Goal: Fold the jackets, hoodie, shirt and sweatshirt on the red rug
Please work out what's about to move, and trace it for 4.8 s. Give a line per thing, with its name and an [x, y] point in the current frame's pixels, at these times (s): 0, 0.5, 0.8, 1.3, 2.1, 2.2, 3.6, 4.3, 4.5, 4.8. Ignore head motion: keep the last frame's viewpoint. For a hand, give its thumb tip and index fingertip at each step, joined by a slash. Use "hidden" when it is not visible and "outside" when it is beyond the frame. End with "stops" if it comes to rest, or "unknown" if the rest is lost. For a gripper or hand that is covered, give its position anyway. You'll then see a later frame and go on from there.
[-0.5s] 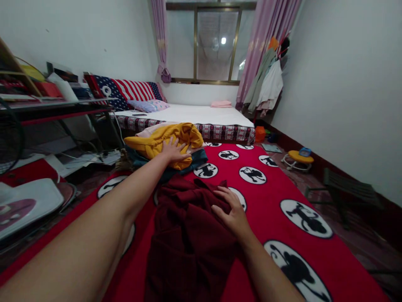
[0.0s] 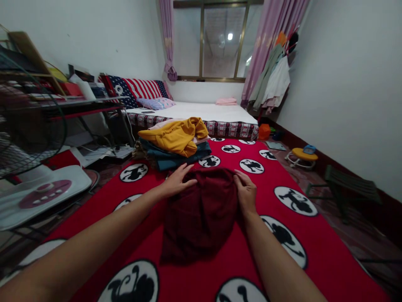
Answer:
maroon sweatshirt: [201, 210] [220, 208] [216, 210] [221, 234] [236, 193] [236, 196] [241, 200] [240, 199] [225, 193] [227, 199]
left hand: [197, 180]/[194, 165] [203, 219]/[207, 192] [202, 213]/[202, 203] [175, 201]/[172, 201] [201, 154]/[201, 139] [207, 169]/[206, 157] [198, 199]/[197, 200] [195, 168]/[197, 165] [148, 154]/[148, 149] [156, 191]/[165, 181]
right hand: [236, 175]/[233, 172] [265, 165]/[268, 158] [235, 189]/[239, 176] [255, 208]/[254, 205] [260, 156]/[262, 145] [255, 169]/[257, 160] [256, 234]/[249, 226] [258, 236]/[251, 228] [259, 238]/[250, 226] [271, 243]/[257, 225]

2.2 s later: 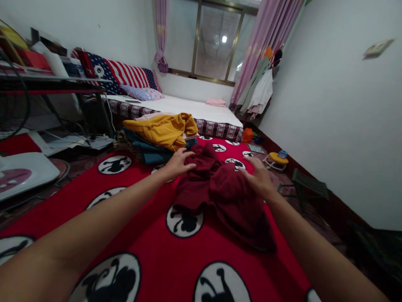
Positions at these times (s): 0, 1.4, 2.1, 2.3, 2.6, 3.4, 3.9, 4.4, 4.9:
maroon sweatshirt: [221, 189] [226, 193] [224, 192] [212, 187] [213, 191] [214, 207] [201, 233] [197, 232] [202, 229]
left hand: [195, 164]/[195, 152] [186, 192]/[184, 193] [183, 163]/[185, 160] [134, 145]/[134, 139] [142, 183]/[152, 174] unknown
right hand: [239, 166]/[241, 158] [236, 223]/[230, 217] [237, 225]/[232, 218] [238, 226]/[231, 217] [247, 230]/[237, 216] [290, 257]/[279, 259] [247, 188]/[248, 174] [241, 180]/[251, 171] [244, 175]/[245, 176]

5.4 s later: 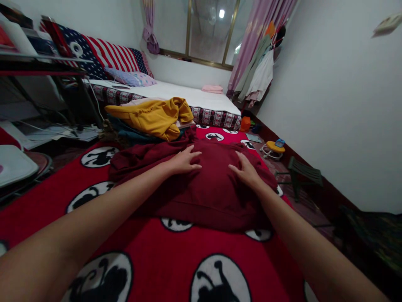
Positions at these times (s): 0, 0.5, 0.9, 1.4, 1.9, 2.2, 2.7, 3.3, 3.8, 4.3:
maroon sweatshirt: [204, 185] [204, 184] [205, 181] [207, 181] [198, 184] [200, 186] [198, 212] [198, 212] [199, 205] [199, 206]
left hand: [200, 167]/[200, 151] [191, 180]/[191, 169] [192, 179]/[191, 168] [190, 182]/[190, 169] [115, 214]/[140, 205] [119, 196]/[137, 198] [169, 225]/[176, 219] [193, 176]/[194, 162] [194, 158]/[192, 154] [201, 164]/[199, 156]
right hand: [229, 164]/[235, 150] [242, 179]/[239, 173] [248, 193]/[258, 199] [267, 193]/[268, 195] [272, 232]/[252, 215] [275, 211]/[265, 209] [255, 218]/[247, 207] [215, 174]/[214, 167] [215, 174]/[213, 168] [218, 180]/[215, 169]

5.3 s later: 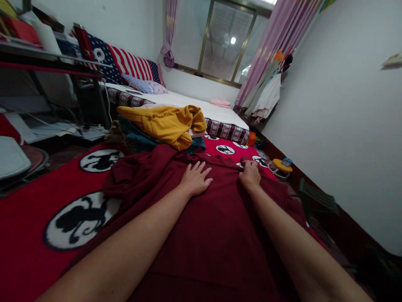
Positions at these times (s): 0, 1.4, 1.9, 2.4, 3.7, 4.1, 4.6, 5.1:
maroon sweatshirt: [207, 225] [201, 215] hidden hidden [220, 243] [234, 239] [226, 227] [225, 228]
right hand: [240, 172]/[241, 165] [209, 197]/[209, 188] [209, 197]/[208, 189] [219, 193]/[215, 189] [247, 158]/[248, 159] unknown

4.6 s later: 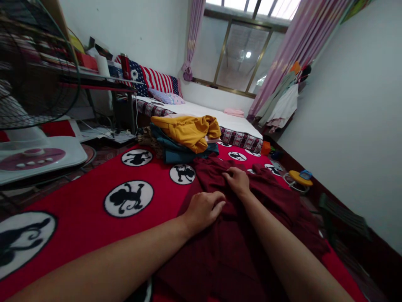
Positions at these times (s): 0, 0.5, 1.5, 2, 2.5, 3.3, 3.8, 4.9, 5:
maroon sweatshirt: [236, 222] [235, 222] [232, 225] [237, 229] [246, 229] [243, 228] [246, 224] [237, 232] [239, 229]
left hand: [224, 203]/[226, 203] [227, 201]/[225, 206] [223, 198]/[223, 192] [215, 197]/[221, 192] [212, 199]/[220, 195] [219, 212]/[222, 190] [232, 232]/[220, 194] [219, 199]/[220, 183] [211, 188]/[215, 177]
right hand: [226, 174]/[227, 173] [227, 163]/[224, 160] [208, 156]/[209, 152] [235, 195]/[225, 191] [210, 269]/[198, 268] [242, 182]/[253, 169] [240, 170]/[239, 167] [217, 177]/[217, 165] [221, 202]/[219, 185]

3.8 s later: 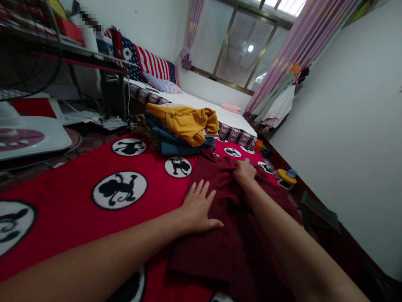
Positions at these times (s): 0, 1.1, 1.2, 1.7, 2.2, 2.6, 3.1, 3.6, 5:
maroon sweatshirt: [237, 218] [230, 226] [232, 223] [239, 225] [232, 224] [238, 228] [234, 223] hidden [226, 222]
left hand: [225, 225]/[215, 189] [214, 193]/[216, 178] [206, 182]/[211, 172] [211, 174]/[212, 168] [213, 165]/[208, 157] [221, 188]/[218, 174] unknown
right hand: [236, 166]/[234, 163] [214, 172]/[214, 160] [216, 197]/[215, 180] [218, 227]/[216, 206] [219, 227]/[216, 206] [280, 211]/[279, 202] [286, 208]/[291, 208] unknown

